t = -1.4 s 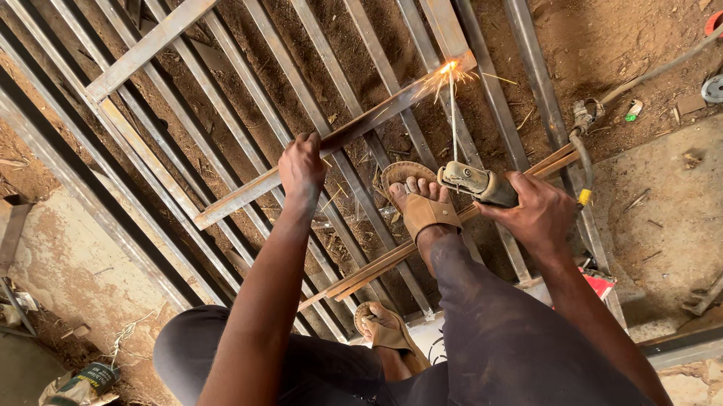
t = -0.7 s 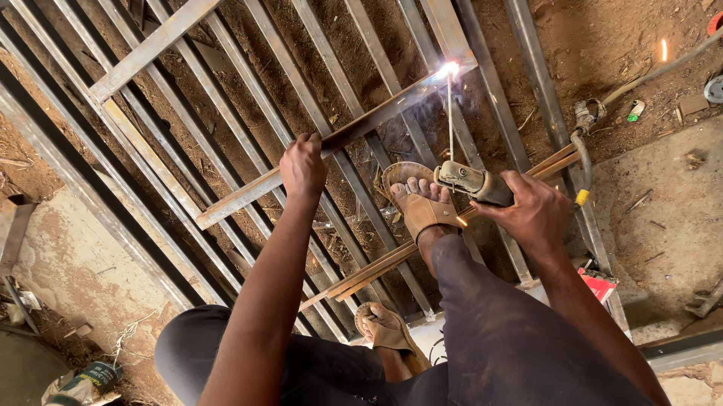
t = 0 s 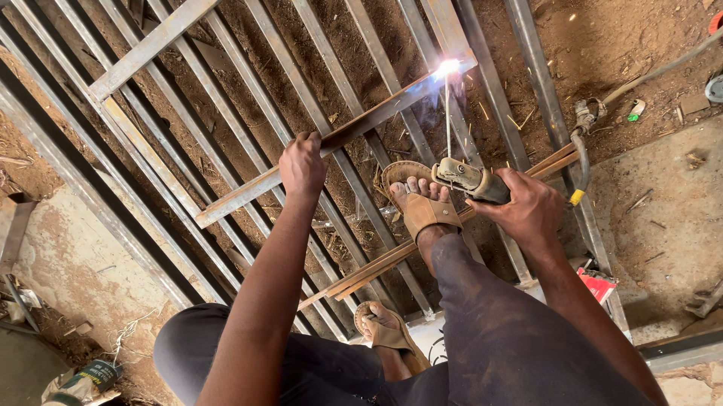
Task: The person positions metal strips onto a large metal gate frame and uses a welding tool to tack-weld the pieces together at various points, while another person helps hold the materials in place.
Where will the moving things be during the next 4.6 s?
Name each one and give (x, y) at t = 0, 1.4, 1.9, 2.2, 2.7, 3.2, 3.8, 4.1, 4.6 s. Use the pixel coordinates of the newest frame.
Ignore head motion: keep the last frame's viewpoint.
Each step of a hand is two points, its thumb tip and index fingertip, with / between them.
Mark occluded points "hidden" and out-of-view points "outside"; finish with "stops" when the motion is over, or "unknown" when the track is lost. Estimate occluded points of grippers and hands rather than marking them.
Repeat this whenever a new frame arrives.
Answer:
rusty angle iron strip: (337, 140) (288, 163) (272, 176) (273, 172) (282, 170) (291, 171) (275, 178) (253, 174) (240, 172)
left hand: (303, 151)/(316, 141) (311, 165)/(299, 146) (291, 181)/(275, 162) (293, 178)/(280, 161) (298, 178)/(287, 159) (289, 176)/(275, 162) (249, 171)/(244, 204) (252, 172)/(239, 199) (252, 170)/(237, 197)
right hand: (471, 202)/(499, 175) (416, 88)/(413, 70) (313, 155)/(304, 148) (310, 152)/(303, 145) (316, 148)/(309, 143) (331, 140)/(319, 137) (328, 146)/(313, 143) (311, 149)/(297, 146) (308, 148)/(297, 146)

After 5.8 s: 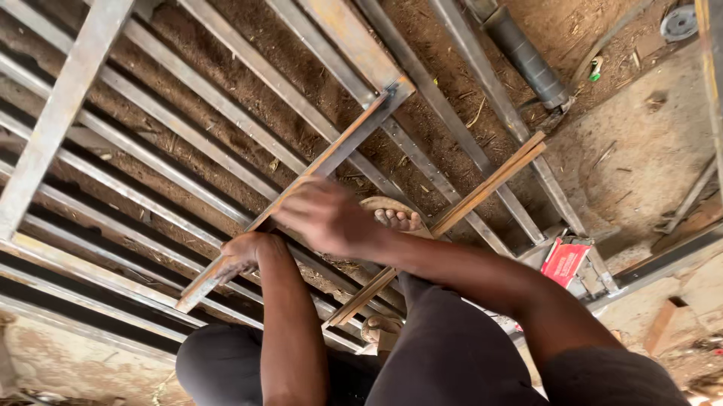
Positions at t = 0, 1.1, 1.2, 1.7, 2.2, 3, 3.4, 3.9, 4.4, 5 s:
welding electrode holder with rod: hidden hidden hidden (252, 364) (276, 344) (269, 322) (269, 323) (267, 327) stops
rusty angle iron strip: (294, 197) (232, 274) (220, 302) (206, 366) (248, 268) (250, 252) (246, 260) (243, 268) (244, 266) (248, 258)
left hand: (223, 253)/(223, 267) (217, 253)/(212, 287) (218, 274)/(210, 298) (265, 366)/(260, 320) (273, 350)/(276, 334) (272, 326)/(273, 316) (269, 329)/(272, 314) (266, 336)/(269, 315) stops
right hand: (296, 210)/(289, 206) (386, 160)/(388, 138) (332, 238)/(327, 213) (244, 382)/(231, 375) (233, 255)/(228, 251) (242, 242)/(228, 241) (238, 251)/(226, 250) (234, 263)/(229, 259) stops

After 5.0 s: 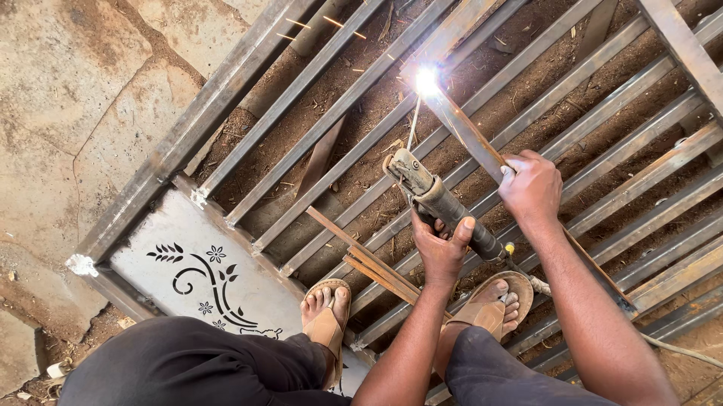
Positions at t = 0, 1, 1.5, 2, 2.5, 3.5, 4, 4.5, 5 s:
welding electrode holder with rod: (439, 203) (440, 204) (441, 204) (442, 204) (451, 215) (503, 232) stops
left hand: (471, 221)/(432, 195) (469, 222)/(434, 198) (470, 222)/(436, 197) (473, 220)/(441, 197) (479, 237)/(449, 210) (525, 282)/(512, 270) (519, 275)/(496, 242) stops
right hand: (506, 167)/(504, 156) (506, 168)/(503, 157) (506, 167)/(504, 155) (510, 173)/(506, 158) (481, 219)/(480, 203) (501, 241)/(526, 232) stops

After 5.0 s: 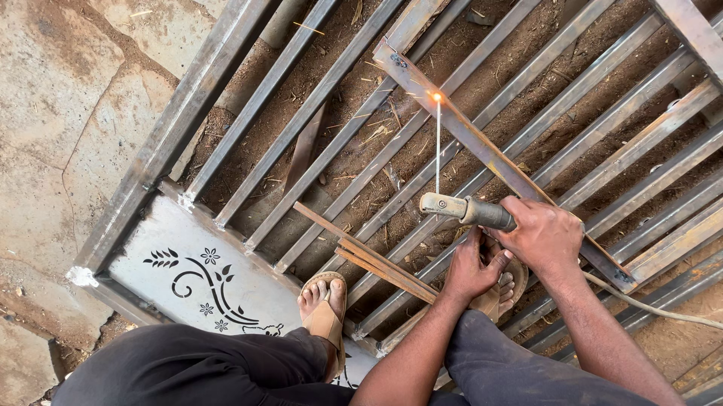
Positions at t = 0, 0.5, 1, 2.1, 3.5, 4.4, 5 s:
welding electrode holder with rod: (487, 214) (487, 214) (487, 215) (521, 267) (512, 274) (518, 265) (527, 262)
left hand: (511, 256)/(489, 223) (511, 257)/(490, 226) (513, 257)/(492, 228) (519, 303)/(504, 278) (513, 296)/(504, 273) (523, 297)/(507, 257) (523, 291)/(505, 262)
right hand: (484, 224)/(509, 213) (485, 222)/(512, 213) (484, 224)/(511, 216) (524, 274)/(549, 274) (522, 299)/(520, 257) (521, 290)/(529, 253) (531, 287)/(539, 251)

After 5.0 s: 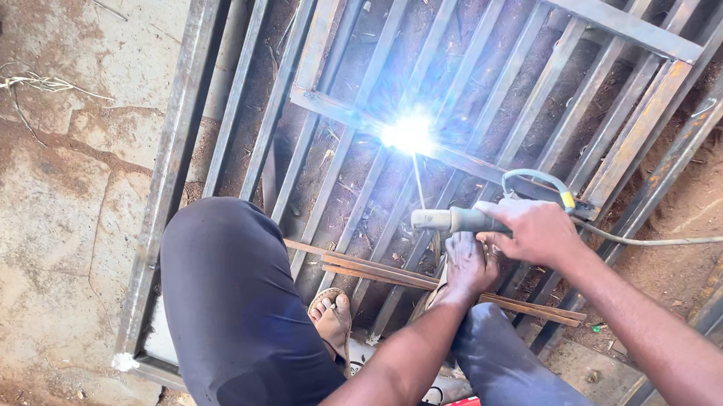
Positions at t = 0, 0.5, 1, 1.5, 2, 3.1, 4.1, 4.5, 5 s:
welding electrode holder with rod: (472, 220) (465, 222) (467, 222) (474, 219) (467, 220) (470, 218) (472, 219) (493, 208) (475, 220)
right hand: (482, 240)/(480, 206) (478, 239)/(473, 208) (479, 240)/(474, 208) (484, 236)/(479, 204) (479, 237)/(474, 206) (482, 236)/(478, 203) (482, 238)/(480, 204) (492, 228)/(486, 198) (487, 237)/(483, 205)

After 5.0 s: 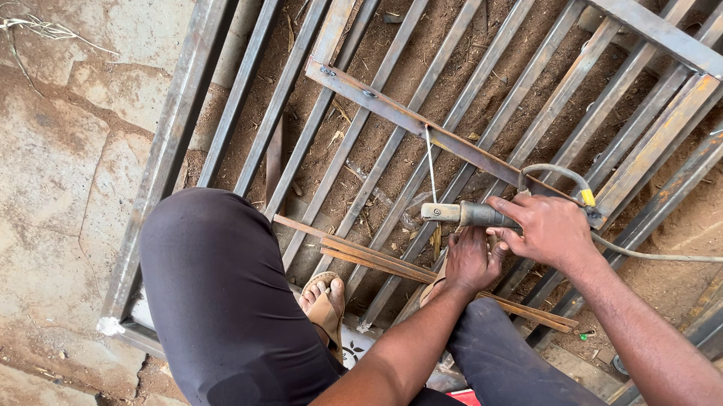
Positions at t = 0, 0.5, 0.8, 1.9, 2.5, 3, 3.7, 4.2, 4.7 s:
welding electrode holder with rod: (482, 215) (508, 168) (482, 187) hidden hidden outside outside outside outside
left hand: (506, 241)/(484, 226) (490, 244)/(478, 232) (435, 251)/(435, 223) unknown
right hand: (493, 234)/(493, 202) (515, 198)/(500, 183) (479, 216)/(491, 169) outside outside outside outside outside outside

